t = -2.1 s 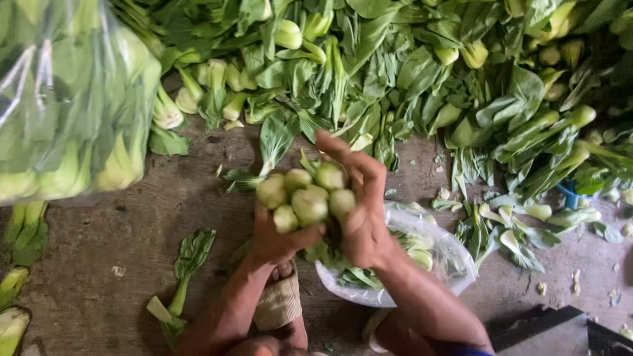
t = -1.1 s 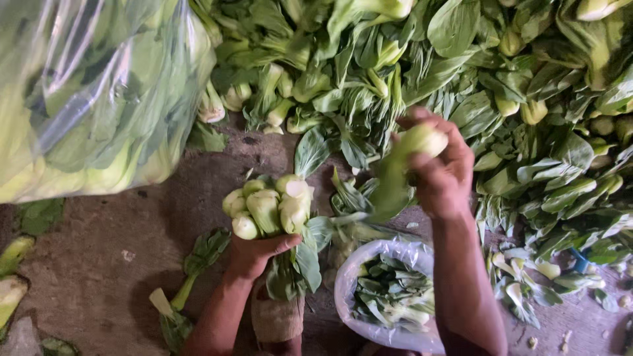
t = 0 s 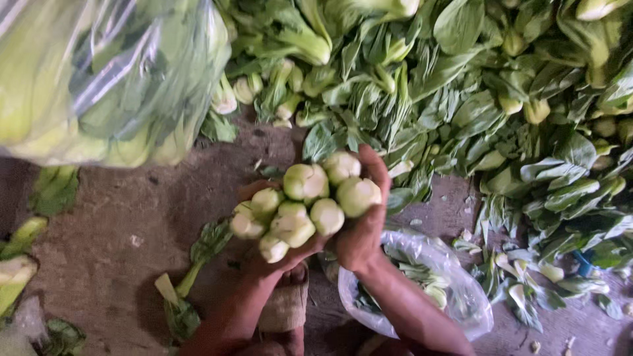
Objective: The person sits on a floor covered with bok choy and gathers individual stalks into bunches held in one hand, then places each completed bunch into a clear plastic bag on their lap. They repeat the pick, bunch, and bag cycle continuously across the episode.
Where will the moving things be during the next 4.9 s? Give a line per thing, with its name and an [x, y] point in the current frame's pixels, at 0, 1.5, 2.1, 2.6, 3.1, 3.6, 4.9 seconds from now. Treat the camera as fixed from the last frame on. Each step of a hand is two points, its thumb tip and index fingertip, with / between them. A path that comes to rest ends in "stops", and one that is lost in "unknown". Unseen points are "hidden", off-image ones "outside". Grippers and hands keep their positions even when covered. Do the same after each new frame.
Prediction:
bunch of bok choy: [305, 203] [244, 205] [244, 213] [360, 228] [400, 254] [472, 261] [375, 284]
clear plastic bag: [415, 287] [415, 287] [415, 287] [415, 287] [415, 287] [415, 287] [382, 274]
left hand: [331, 241]/[320, 198] [272, 220]/[261, 197] [268, 227]/[263, 202] [349, 231]/[357, 204] [389, 296]/[398, 276] [455, 298]/[460, 280] [388, 229]/[385, 227]
right hand: [372, 209]/[359, 150] [400, 30]/outside [329, 88]/[346, 21] [410, 309]/[448, 204] [513, 325]/[471, 259] [453, 339]/[531, 288] [381, 273]/[380, 245]

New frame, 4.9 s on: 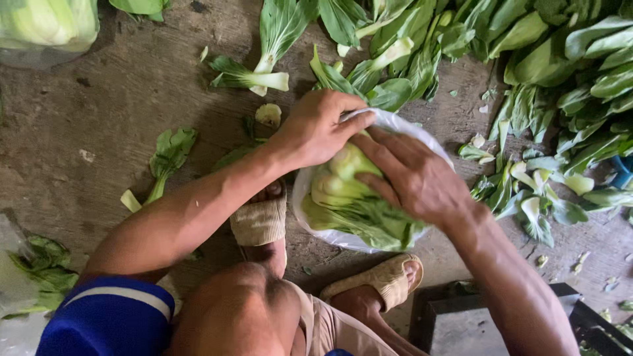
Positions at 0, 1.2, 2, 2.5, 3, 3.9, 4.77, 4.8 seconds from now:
bunch of bok choy: [356, 193] [369, 179] [369, 188] [356, 190] [366, 188] [370, 202] hidden hidden
clear plastic bag: [368, 183] [367, 176] [369, 177] [365, 177] [363, 181] [371, 219] [364, 190] [364, 190]
left hand: [374, 124]/[372, 124] [302, 229]/[303, 193] [336, 123]/[341, 112] [340, 121]/[345, 123] [352, 234]/[380, 171] [339, 244]/[389, 218] [538, 229]/[550, 216] [553, 238]/[563, 225]
right hand: [360, 179]/[362, 145] [333, 233]/[317, 219] [335, 175]/[327, 150] [351, 154]/[339, 138] [440, 204]/[450, 185] [446, 225]/[445, 208] outside outside

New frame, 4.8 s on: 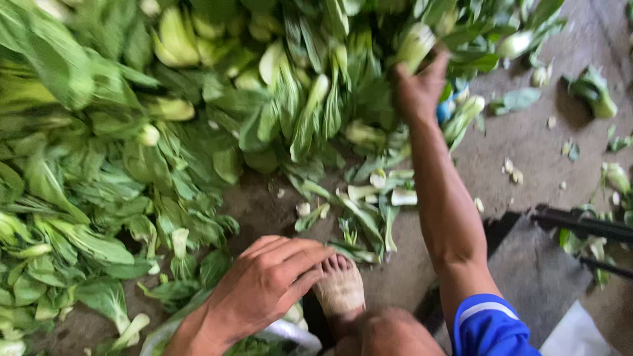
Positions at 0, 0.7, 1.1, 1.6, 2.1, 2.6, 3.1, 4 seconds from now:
bunch of bok choy: [413, 51] [354, 184] [286, 249] [294, 258] [313, 221] [263, 247] [276, 254] [278, 241]
left hand: [314, 279]/[321, 255] [351, 239]/[312, 186] [315, 273]/[278, 216] [322, 273]/[291, 217] [347, 245]/[280, 190] [301, 270]/[254, 216] [307, 276]/[258, 216] [288, 247]/[233, 207]
right hand: [405, 63]/[440, 40] [356, 196]/[364, 170] [386, 85]/[403, 71] [412, 70]/[410, 56] [341, 211]/[334, 164] [313, 132]/[309, 98] [338, 76]/[360, 62] [341, 228]/[307, 160]

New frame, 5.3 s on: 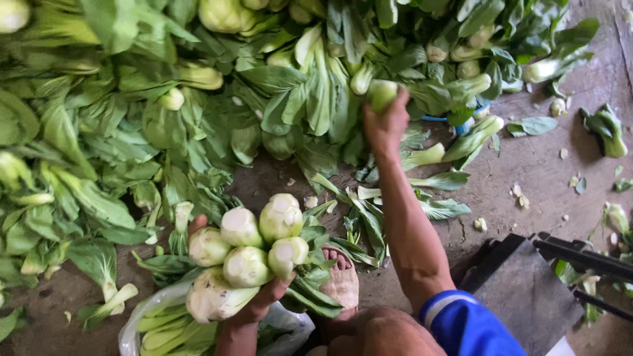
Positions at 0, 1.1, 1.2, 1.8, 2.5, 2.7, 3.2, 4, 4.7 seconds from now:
clear plastic bag: [198, 324] [198, 324] [264, 289] [254, 262] [242, 265] [245, 264] [234, 258] [236, 244] [252, 248]
bunch of bok choy: [249, 259] outside outside [158, 300] [279, 267] [267, 269] [263, 264] [257, 242] [254, 246]
left hand: [271, 264]/[232, 216] [160, 309]/[127, 253] outside/[53, 308] [237, 308]/[216, 259] [303, 275]/[298, 240] [284, 252]/[268, 227] [291, 229]/[290, 204] [303, 214]/[283, 188] [319, 254]/[318, 251]
right hand: [368, 100]/[398, 83] [232, 267]/[242, 196] [275, 278]/[282, 257] [303, 223]/[310, 226] [301, 224]/[314, 221] [303, 222]/[320, 218] [287, 239]/[302, 229] [295, 205]/[307, 191] [336, 235]/[340, 257]

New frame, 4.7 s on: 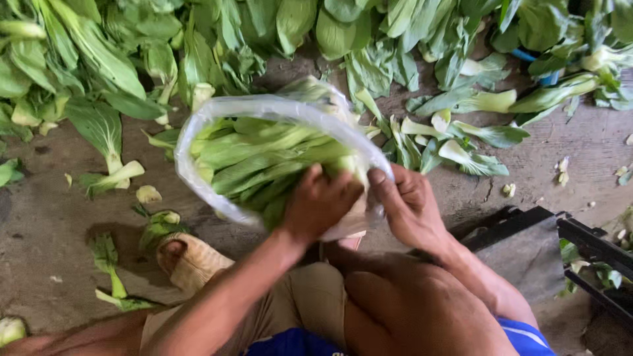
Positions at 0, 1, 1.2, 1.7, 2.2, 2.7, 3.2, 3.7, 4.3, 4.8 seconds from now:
clear plastic bag: [282, 163] [281, 161] [283, 158] [296, 158] [283, 176] stops
bunch of bok choy: [292, 163] [316, 171] [323, 168] [293, 164] [292, 179] stops
bunch of bok choy: hidden [268, 62] [268, 62] [268, 62] [272, 95] [279, 141] [325, 153] [249, 188] [316, 167] [372, 148]
left hand: [349, 186]/[350, 183] [330, 125]/[327, 96] [343, 133]/[331, 98] [373, 170]/[358, 138] [286, 106]/[281, 68] [332, 187]/[282, 60] [401, 191]/[383, 139] [307, 211]/[302, 168] [357, 205]/[342, 137] [408, 212]/[366, 115]
right hand: [381, 173]/[376, 196] [340, 121]/[343, 115] [348, 118]/[353, 114] [313, 67]/[300, 53] [284, 77]/[272, 44] outside [380, 128]/[368, 81] [525, 44]/[561, 4] [551, 44]/[590, 16] [441, 192]/[427, 107]

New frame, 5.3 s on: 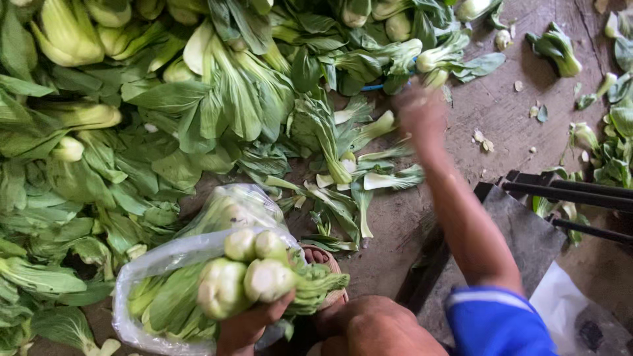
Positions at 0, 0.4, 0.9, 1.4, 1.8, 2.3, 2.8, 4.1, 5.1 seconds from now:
bunch of bok choy: [252, 277] [229, 295] [243, 283] [278, 243] [298, 229] [261, 252] [253, 263] [211, 287] [207, 229]
left hand: [296, 291]/[277, 259] [279, 301]/[265, 269] [283, 304]/[268, 271] [316, 261]/[291, 225] [336, 264]/[312, 225] [294, 273]/[274, 241] [287, 287]/[269, 255] [244, 303]/[213, 265] [230, 272]/[203, 237]
right hand: [410, 104]/[409, 112] [438, 99]/[453, 76] [431, 97]/[440, 66] [395, 134]/[391, 112] [361, 220]/[319, 166] [312, 118]/[301, 101] [324, 95]/[327, 73] [319, 145]/[324, 113] [231, 249]/[217, 125]

